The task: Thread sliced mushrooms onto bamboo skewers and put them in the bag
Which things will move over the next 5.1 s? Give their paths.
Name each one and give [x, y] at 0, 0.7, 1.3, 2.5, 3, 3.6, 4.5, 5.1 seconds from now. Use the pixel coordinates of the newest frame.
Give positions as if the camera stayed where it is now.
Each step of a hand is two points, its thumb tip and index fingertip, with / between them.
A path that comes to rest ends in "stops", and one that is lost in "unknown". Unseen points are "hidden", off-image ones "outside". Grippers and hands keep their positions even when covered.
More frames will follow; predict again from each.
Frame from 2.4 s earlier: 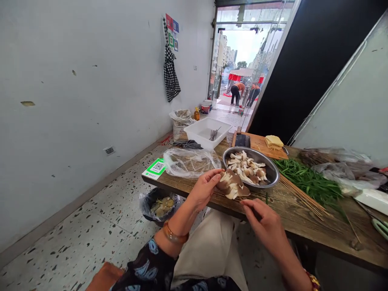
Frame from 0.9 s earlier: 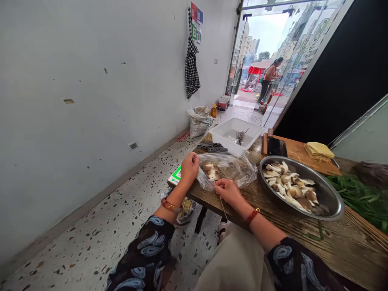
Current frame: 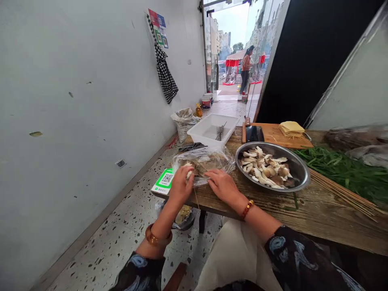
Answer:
bamboo skewer: hidden hidden hidden hidden [319, 218] [321, 226] [289, 234] [287, 235]
mushroom slice with tan cap: hidden hidden hidden hidden hidden [264, 160] [276, 196] [273, 201]
left hand: [191, 174]/[193, 169] [237, 186]/[236, 185] [262, 192]/[261, 193] [258, 197]/[261, 197] [262, 169]/[264, 169] [265, 164]/[267, 165] [275, 200]/[269, 199] [271, 205]/[270, 206]
right hand: [207, 181]/[201, 177] [278, 203]/[271, 202] [301, 174]/[303, 172] unknown

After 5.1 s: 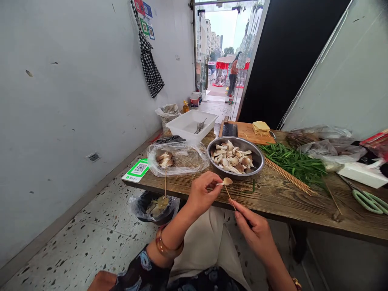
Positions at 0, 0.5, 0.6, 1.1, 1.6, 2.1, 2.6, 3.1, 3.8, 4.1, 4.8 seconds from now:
bamboo skewer: [235, 209] [236, 207] [237, 207] [242, 207] [247, 208] [248, 208] [240, 208] [237, 209] [236, 209] [237, 207] [243, 205]
mushroom slice with tan cap: [226, 182] [235, 195] [235, 195] [244, 201] [248, 204] [249, 202] [240, 202] [237, 203] [236, 204] [238, 201] [244, 200]
small white mushroom slice: hidden hidden hidden hidden hidden [227, 158] [234, 179] [228, 177] [230, 183] [237, 195] [245, 193]
left hand: [224, 185]/[223, 186] [231, 197]/[232, 201] [231, 197]/[232, 198] [238, 204]/[240, 206] [226, 163]/[227, 164] [229, 160]/[228, 162] [232, 183]/[226, 179] [227, 179]/[225, 178] [229, 188]/[226, 188] [234, 197]/[233, 194] [246, 195]/[244, 198]
right hand: [235, 214]/[228, 200] [236, 211]/[230, 203] [237, 211]/[230, 206] [242, 210]/[237, 215] [248, 211]/[241, 212] [249, 210]/[241, 211] [239, 211]/[233, 212] [236, 212]/[230, 213] [236, 212]/[230, 215] [237, 209]/[231, 212] [243, 209]/[235, 208]

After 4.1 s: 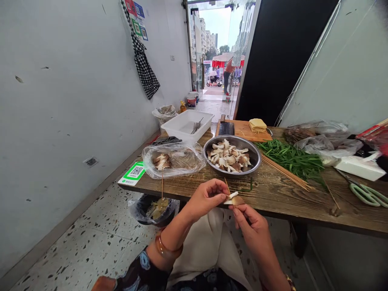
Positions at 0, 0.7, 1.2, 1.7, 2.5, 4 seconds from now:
bamboo skewer: [234, 207] [240, 205] [247, 203] [249, 202] [234, 207] [236, 205]
mushroom slice with tan cap: [235, 201] [241, 199] [241, 196] [242, 196] [233, 202] [231, 201]
small white mushroom slice: [233, 195] [241, 193] [247, 192] [249, 192] [232, 197] [230, 197]
mushroom slice with wide brown cap: hidden hidden hidden [220, 157] [224, 169] [236, 192]
left hand: [230, 197]/[229, 194] [242, 194]/[240, 198] [220, 157]/[223, 157] [220, 157]/[222, 157] [221, 172]/[217, 172] [229, 187]/[232, 185]
right hand: [233, 209]/[228, 212] [239, 208]/[232, 208] [249, 208]/[241, 205] [250, 208]/[243, 206] [234, 213]/[228, 211] [236, 210]/[231, 209]

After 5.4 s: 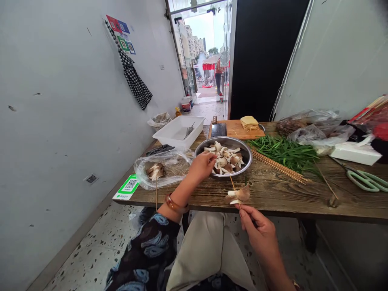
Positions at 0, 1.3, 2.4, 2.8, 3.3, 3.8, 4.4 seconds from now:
bamboo skewer: [239, 206] [233, 212] [223, 214] [223, 215] [226, 218] [225, 219] [235, 212]
mushroom slice with tan cap: [233, 201] [226, 208] [218, 211] [217, 214] [219, 217] [220, 218] [230, 210]
mushroom slice with wide brown cap: [239, 193] [232, 199] [222, 201] [221, 204] [224, 207] [225, 207] [236, 200]
thin white mushroom slice: [214, 159] [211, 178] [207, 182] [205, 181] [209, 187] [210, 191] [230, 195]
left hand: [215, 161]/[218, 161] [214, 175]/[214, 170] [206, 185]/[207, 181] [205, 186]/[204, 184] [208, 192]/[206, 190] [211, 197]/[209, 195] [217, 178]/[220, 178]
right hand: [241, 212]/[235, 208] [233, 219]/[228, 216] [224, 221]/[220, 218] [224, 223]/[220, 222] [228, 225]/[222, 224] [229, 226]/[223, 225] [236, 219]/[231, 218]

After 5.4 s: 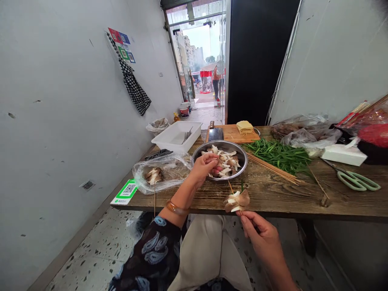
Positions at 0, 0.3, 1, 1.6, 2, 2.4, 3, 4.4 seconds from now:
bamboo skewer: [239, 212] [236, 213] [229, 216] [225, 217] [224, 217] [224, 219] [223, 217] [230, 212]
mushroom slice with tan cap: [235, 209] [231, 209] [224, 213] [221, 215] [220, 216] [220, 217] [219, 215] [224, 206]
mushroom slice with wide brown cap: [242, 200] [238, 200] [231, 204] [227, 205] [226, 206] [226, 207] [225, 206] [230, 198]
thin white mushroom slice: [236, 194] [231, 196] [224, 199] [221, 200] [220, 201] [219, 202] [218, 202] hidden
slender curved mushroom slice: [216, 164] [222, 172] [210, 183] [211, 187] [209, 188] [207, 186] [209, 189] [222, 190]
left hand: [221, 162]/[219, 159] [216, 173]/[215, 171] [208, 187]/[207, 184] [208, 192]/[209, 189] [206, 192]/[207, 189] [205, 191]/[205, 189] [206, 195]/[207, 193] [221, 186]/[221, 186]
right hand: [241, 217]/[235, 217] [237, 218]/[231, 217] [229, 221]/[224, 221] [226, 222]/[222, 223] [226, 223]/[221, 224] [225, 224]/[221, 225] [224, 223]/[220, 225] [231, 219]/[226, 212]

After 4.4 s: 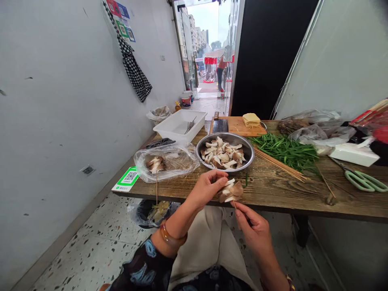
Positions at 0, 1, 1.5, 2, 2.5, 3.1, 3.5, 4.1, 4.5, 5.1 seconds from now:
bamboo skewer: [235, 205] [254, 201] [243, 203] [234, 205] [234, 207] [234, 204] [233, 204] [239, 204] [246, 202] [247, 202]
mushroom slice with tan cap: [229, 199] [249, 196] [238, 198] [229, 202] [229, 202] [230, 199] [229, 199] [236, 200] [243, 198] [244, 198]
mushroom slice with wide brown cap: [236, 191] [257, 188] [245, 190] [236, 193] [235, 193] [236, 189] [236, 192] [243, 193] [250, 191] [251, 191]
slender curved mushroom slice: [229, 183] [249, 179] [237, 181] [227, 184] [226, 186] [228, 184] [227, 185] hidden hidden hidden
mushroom slice with brown cap: hidden [226, 155] [228, 163] [224, 171] [226, 178] [229, 178] [230, 179] [238, 182] [245, 181] [247, 180]
left hand: [228, 178]/[228, 178] [228, 156]/[228, 156] [224, 162]/[221, 162] [218, 172]/[217, 173] [220, 179]/[219, 182] [222, 176]/[225, 176] [227, 179]/[226, 181] [236, 180]/[234, 183] [226, 154]/[227, 153] [226, 156]/[228, 156]
right hand: [236, 212]/[231, 205] [255, 209]/[248, 201] [245, 211]/[238, 204] [236, 215]/[231, 207] [235, 215]/[230, 208] [236, 211]/[231, 205] [235, 212]/[229, 206] [241, 209]/[235, 207] [247, 207]/[241, 203] [248, 206]/[242, 204]

